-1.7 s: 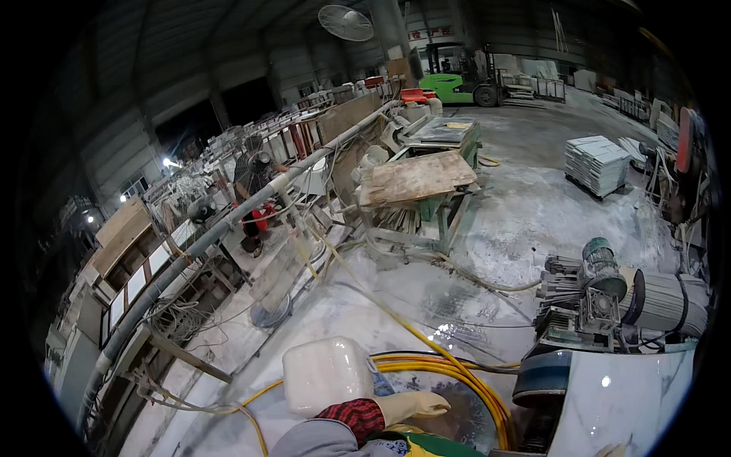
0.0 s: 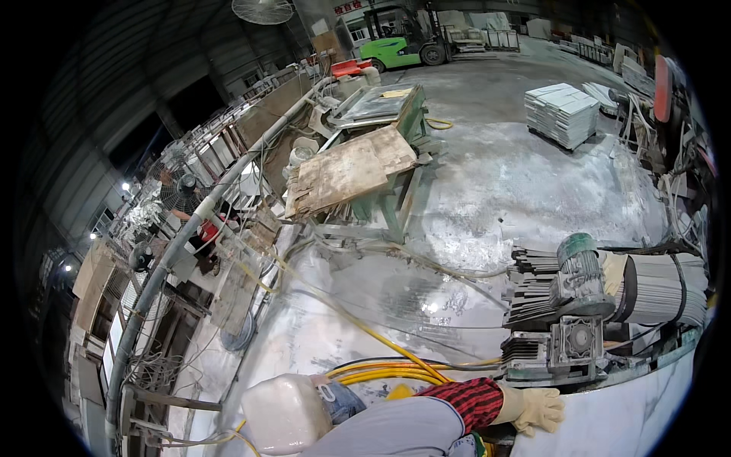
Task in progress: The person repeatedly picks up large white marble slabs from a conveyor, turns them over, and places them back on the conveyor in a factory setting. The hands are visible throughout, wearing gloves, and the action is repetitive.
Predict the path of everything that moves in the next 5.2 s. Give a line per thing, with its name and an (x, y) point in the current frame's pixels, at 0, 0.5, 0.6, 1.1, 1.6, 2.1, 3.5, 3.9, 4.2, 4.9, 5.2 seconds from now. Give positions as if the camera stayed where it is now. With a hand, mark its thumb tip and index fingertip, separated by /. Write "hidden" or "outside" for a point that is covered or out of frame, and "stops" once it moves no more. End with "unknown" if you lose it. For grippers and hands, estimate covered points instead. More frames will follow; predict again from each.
white veined marble slab: (594, 428) (592, 424) (590, 424) (560, 454) (563, 450) outside outside (557, 456) (556, 456) stops
left hand: (522, 438)/(547, 430) (518, 436)/(547, 427) (517, 437)/(548, 427) (519, 434)/(547, 426) (518, 423)/(545, 416) (542, 429)/(566, 425) (572, 420)/(590, 412) stops

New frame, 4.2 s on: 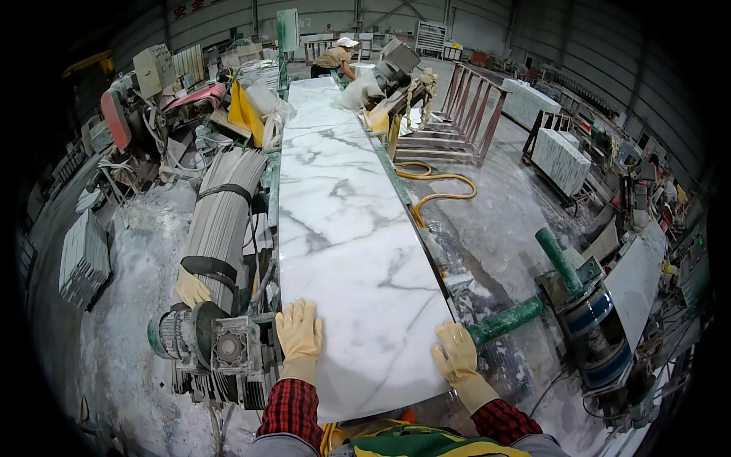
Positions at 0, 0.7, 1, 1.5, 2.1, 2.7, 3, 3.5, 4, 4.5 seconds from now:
white veined marble slab: (363, 314) (363, 319) (363, 322) (365, 324) (369, 333) (372, 337) (373, 338) (373, 338) (375, 349) (373, 355)
left hand: (318, 321)/(310, 303) (319, 324)/(310, 307) (320, 324)/(310, 308) (321, 327)/(312, 310) (322, 329)/(312, 313) (321, 333)/(313, 317) (320, 335)/(313, 319) (321, 339)/(313, 322) (324, 344)/(316, 326) (337, 420)/(333, 398)
right hand: (437, 348)/(440, 333) (439, 351)/(442, 337) (441, 353)/(443, 338) (448, 368)/(450, 355) (458, 386)/(460, 373) (461, 390)/(462, 380) (461, 393)/(463, 381) (460, 397)/(464, 383) (464, 411)/(453, 410) (440, 409)/(436, 410)

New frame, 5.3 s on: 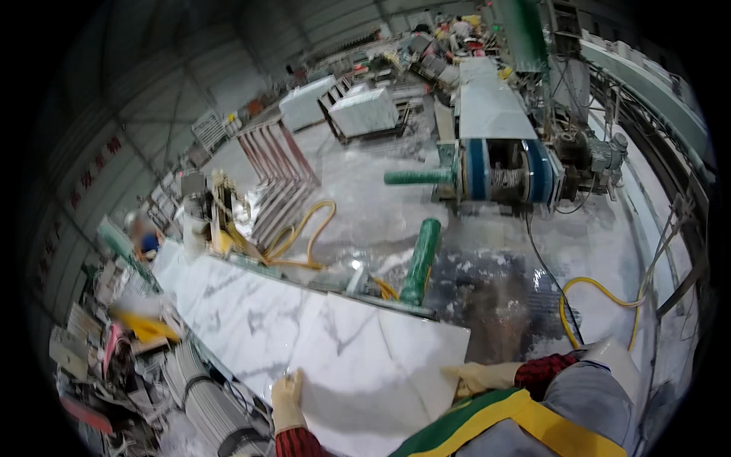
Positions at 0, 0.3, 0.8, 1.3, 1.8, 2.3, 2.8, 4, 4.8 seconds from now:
white veined marble slab: (371, 371) (376, 349) (448, 210) (511, 224) (510, 193) (505, 181) (504, 178) (506, 171) (506, 172)
left hand: (299, 370)/(288, 378) (292, 355)/(277, 371) (364, 247)/(362, 261) (454, 220)/(453, 236) (460, 191)/(455, 207) (458, 181)/(453, 198) (455, 181)/(452, 194) (461, 174)/(457, 183) (461, 175)/(459, 185)
right hand: (442, 369)/(441, 377) (452, 359)/(446, 365) (504, 193)/(501, 189) (547, 202)/(551, 207) (558, 190)/(556, 198) (553, 198)/(553, 206) (550, 190)/(556, 204) (555, 193)/(558, 204) (557, 193)/(561, 208)

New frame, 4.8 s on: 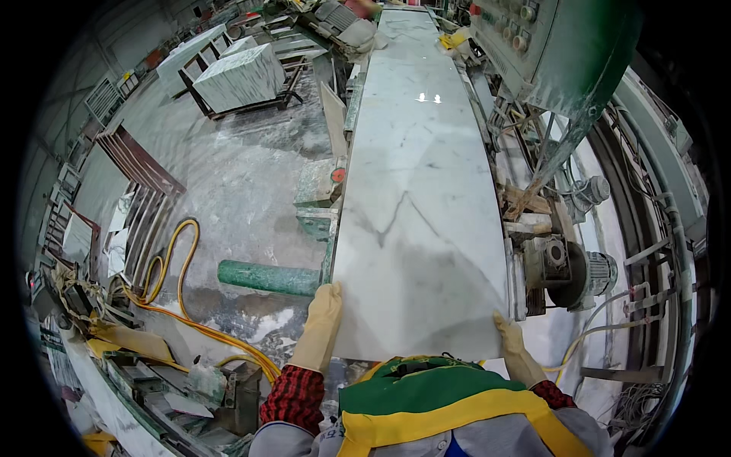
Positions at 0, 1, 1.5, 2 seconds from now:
white veined marble slab: (418, 268) (418, 258) (419, 254) (424, 241)
left hand: (335, 286)/(333, 291) (376, 291)/(371, 261) (377, 282)/(374, 255) (345, 310)/(345, 293)
right hand: (493, 315)/(493, 321) (459, 305)/(469, 277) (450, 264)/(461, 238) (360, 337)/(352, 322)

